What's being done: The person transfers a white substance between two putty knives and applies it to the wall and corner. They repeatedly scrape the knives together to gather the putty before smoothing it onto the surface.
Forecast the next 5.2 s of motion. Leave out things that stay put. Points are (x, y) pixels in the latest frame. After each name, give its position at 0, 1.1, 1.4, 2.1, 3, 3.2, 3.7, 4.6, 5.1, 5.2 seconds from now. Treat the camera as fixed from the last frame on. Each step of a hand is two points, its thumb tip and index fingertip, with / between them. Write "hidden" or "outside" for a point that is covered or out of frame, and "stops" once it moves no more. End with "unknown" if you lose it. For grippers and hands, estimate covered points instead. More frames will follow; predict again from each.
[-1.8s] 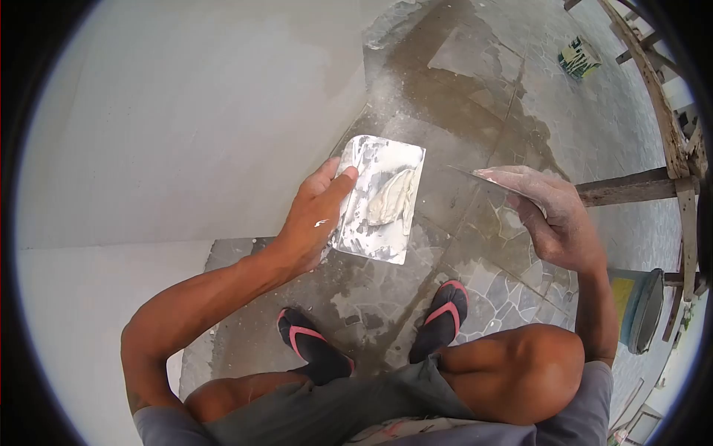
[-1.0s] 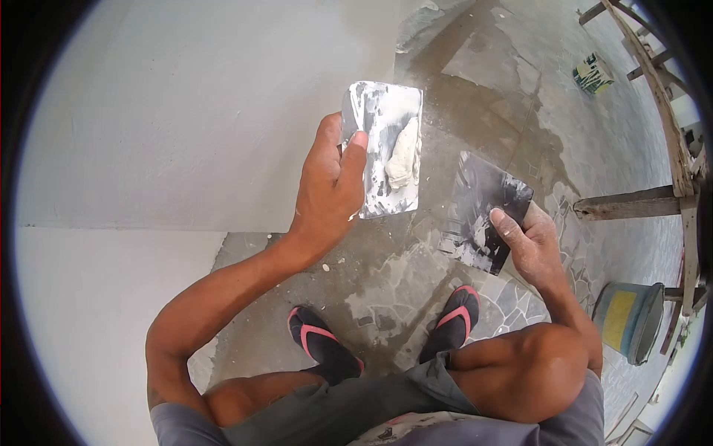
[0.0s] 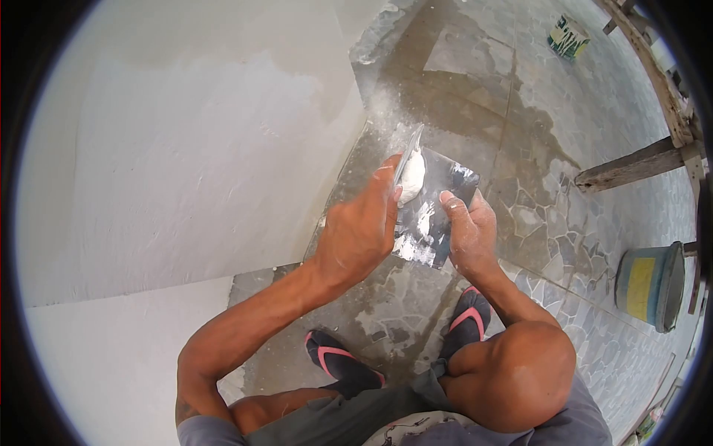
silver putty scraper blade: (409, 165) (364, 225) (364, 222) (372, 211) (362, 215) (357, 214) (352, 215) (360, 295) (367, 292) (367, 292)
dark putty scraper blade: (432, 209) (410, 213) (408, 214) (480, 177) (419, 206) (406, 212) (431, 210) (379, 145) (373, 141) (373, 140)
left hand: (396, 193)/(392, 159) (350, 199)/(367, 201) (351, 197)/(364, 194) (344, 191)/(356, 190) (339, 190)/(351, 185) (337, 191)/(351, 187) (327, 196)/(339, 185) (347, 281)/(353, 278) (354, 279)/(360, 273) (355, 278)/(360, 273)
right hand: (447, 193)/(436, 181) (424, 245)/(406, 208) (425, 243)/(399, 220) (495, 195)/(482, 183) (451, 235)/(405, 218) (436, 243)/(390, 224) (465, 230)/(418, 228) (385, 137)/(384, 137) (378, 131)/(376, 132) (379, 131)/(376, 132)

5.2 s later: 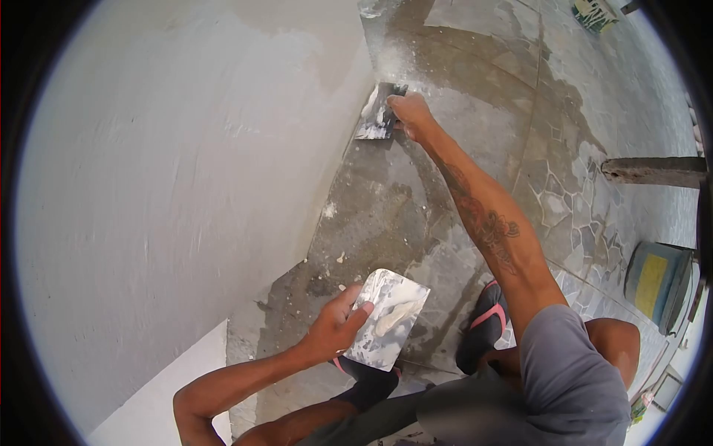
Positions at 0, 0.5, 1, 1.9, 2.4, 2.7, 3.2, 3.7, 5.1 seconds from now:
silver putty scraper blade: (384, 320) (386, 319) (385, 320) (382, 323) (381, 323) (382, 323) (381, 320) (379, 321) (343, 236)
dark putty scraper blade: (380, 111) (379, 109) (375, 107) (355, 83) (407, 78) (383, 105) (379, 100) (378, 98) (452, 44)
left hand: (370, 307)/(375, 294) (371, 307)/(377, 292) (371, 306)/(378, 293) (367, 311)/(373, 295) (364, 310)/(368, 292) (366, 310)/(371, 292) (363, 309)/(368, 291) (361, 308)/(365, 290) (310, 223)/(334, 211)
right hand: (388, 100)/(383, 100) (384, 97)/(383, 98) (377, 96)/(370, 96) (356, 58)/(351, 69) (420, 62)/(414, 65) (391, 91)/(388, 94) (383, 82)/(378, 87) (378, 80)/(373, 85) (478, 100)/(454, 47)

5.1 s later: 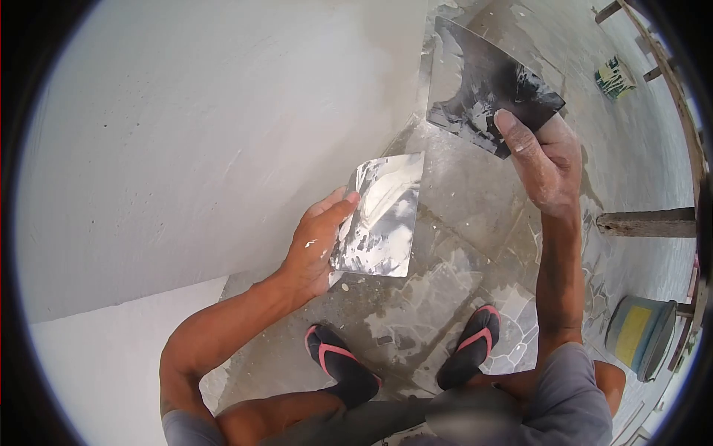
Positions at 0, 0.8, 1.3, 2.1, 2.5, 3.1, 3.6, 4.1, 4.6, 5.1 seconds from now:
silver putty scraper blade: (379, 215) (376, 205) (379, 223) (373, 249) (376, 277) (369, 266) (369, 268) (374, 275) (369, 279) (367, 278)
dark putty scraper blade: (490, 87) (502, 168) (463, 193) (460, 135) (425, 124) (419, 109) (420, 75) (421, 127) (413, 124) (416, 99)
left hand: (356, 196)/(374, 195) (345, 180)/(357, 169) (358, 194)/(371, 184) (358, 229)/(363, 221) (364, 256)/(368, 249) (354, 245)/(360, 239) (355, 246)/(364, 241) (360, 253)/(368, 246) (354, 259)/(362, 253) (351, 258)/(361, 250)
right hand: (500, 124)/(491, 89) (526, 195)/(494, 172) (490, 219)/(453, 207) (465, 130)/(459, 128) (429, 122)/(429, 122) (425, 95)/(417, 100) (430, 51)/(422, 66) (433, 114)/(428, 117) (420, 107)/(415, 110) (421, 82)/(412, 84)

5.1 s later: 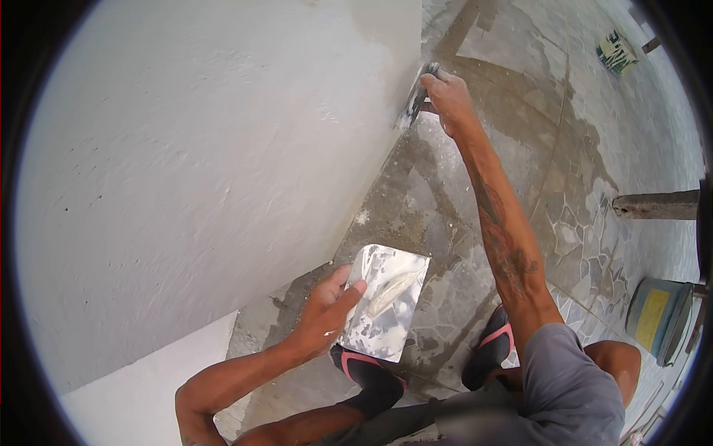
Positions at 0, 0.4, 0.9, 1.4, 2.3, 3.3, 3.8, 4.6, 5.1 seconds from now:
dark putty scraper blade: (418, 96) (438, 89) (417, 115) (426, 94) (414, 91) (433, 81) (424, 127) (418, 132) (415, 123)
right hand: (422, 77)/(412, 80) (447, 75)/(441, 79) (420, 100)/(415, 109) (430, 85)/(428, 78) (412, 103)/(420, 77) (439, 78)/(434, 71) (435, 114)/(431, 120) (426, 120)/(423, 124) (420, 113)/(415, 111)

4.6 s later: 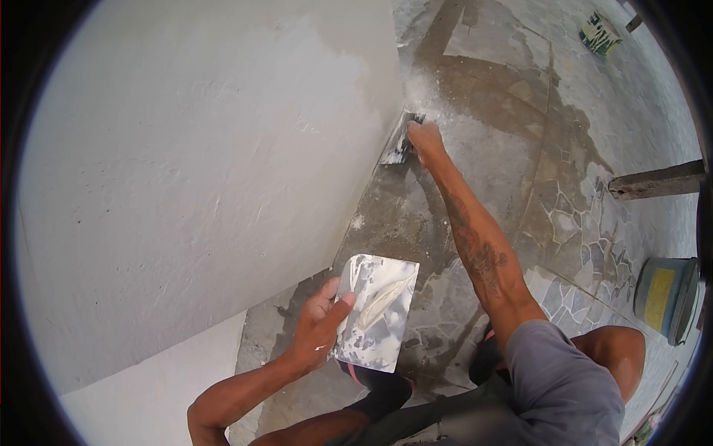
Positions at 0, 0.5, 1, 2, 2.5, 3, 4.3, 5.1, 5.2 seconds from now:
silver putty scraper blade: (374, 312) (373, 311) (373, 305) (350, 278) (356, 278) (364, 292) (360, 301) stops
dark putty scraper blade: (401, 138) (396, 131) (390, 120) (410, 246) (434, 238) (414, 148) (394, 141) (402, 139) (401, 138)
left hand: (353, 296)/(361, 280) (351, 295)/(360, 279) (350, 288)/(356, 270) (325, 262)/(331, 240) (327, 262)/(335, 246) (340, 274)/(346, 259) (335, 286)/(342, 270) stops
right hand: (408, 126)/(406, 130) (400, 121)/(395, 119) (390, 124)/(390, 104) (452, 277)/(390, 277) (487, 245)/(438, 241) (422, 134)/(421, 136) (400, 123)/(397, 127) (410, 124)/(409, 133) (408, 123)/(407, 131)

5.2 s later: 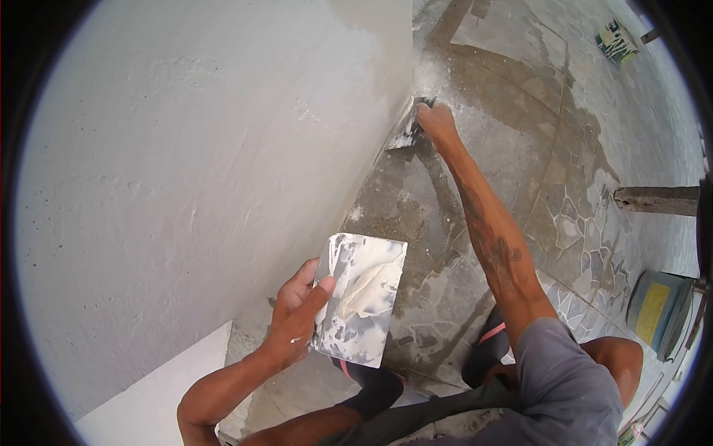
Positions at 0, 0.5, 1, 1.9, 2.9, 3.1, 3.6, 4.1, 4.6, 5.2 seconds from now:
silver putty scraper blade: (359, 300) (355, 301) (360, 299) (355, 304) (357, 302) (355, 302) (354, 303) (356, 304) (357, 306) (355, 277)
dark putty scraper blade: (410, 123) (409, 116) (406, 138) (392, 139) (404, 140) (401, 136) (398, 132) (395, 123) (382, 119) (480, 119)
left hand: (333, 280)/(341, 263) (330, 283)/(337, 261) (333, 280)/(342, 261) (327, 284)/(337, 267) (329, 282)/(337, 262) (327, 282)/(336, 263) (326, 284)/(334, 264) (327, 285)/(335, 264) (328, 287)/(337, 266) (329, 259)/(336, 241)
right hand: (419, 108)/(417, 116) (415, 101)/(410, 104) (418, 125)/(418, 132) (400, 122)/(392, 125) (415, 122)/(412, 131) (411, 118)/(408, 128) (406, 114)/(399, 117) (400, 109)/(396, 108) (380, 108)/(383, 104) (491, 106)/(484, 102)

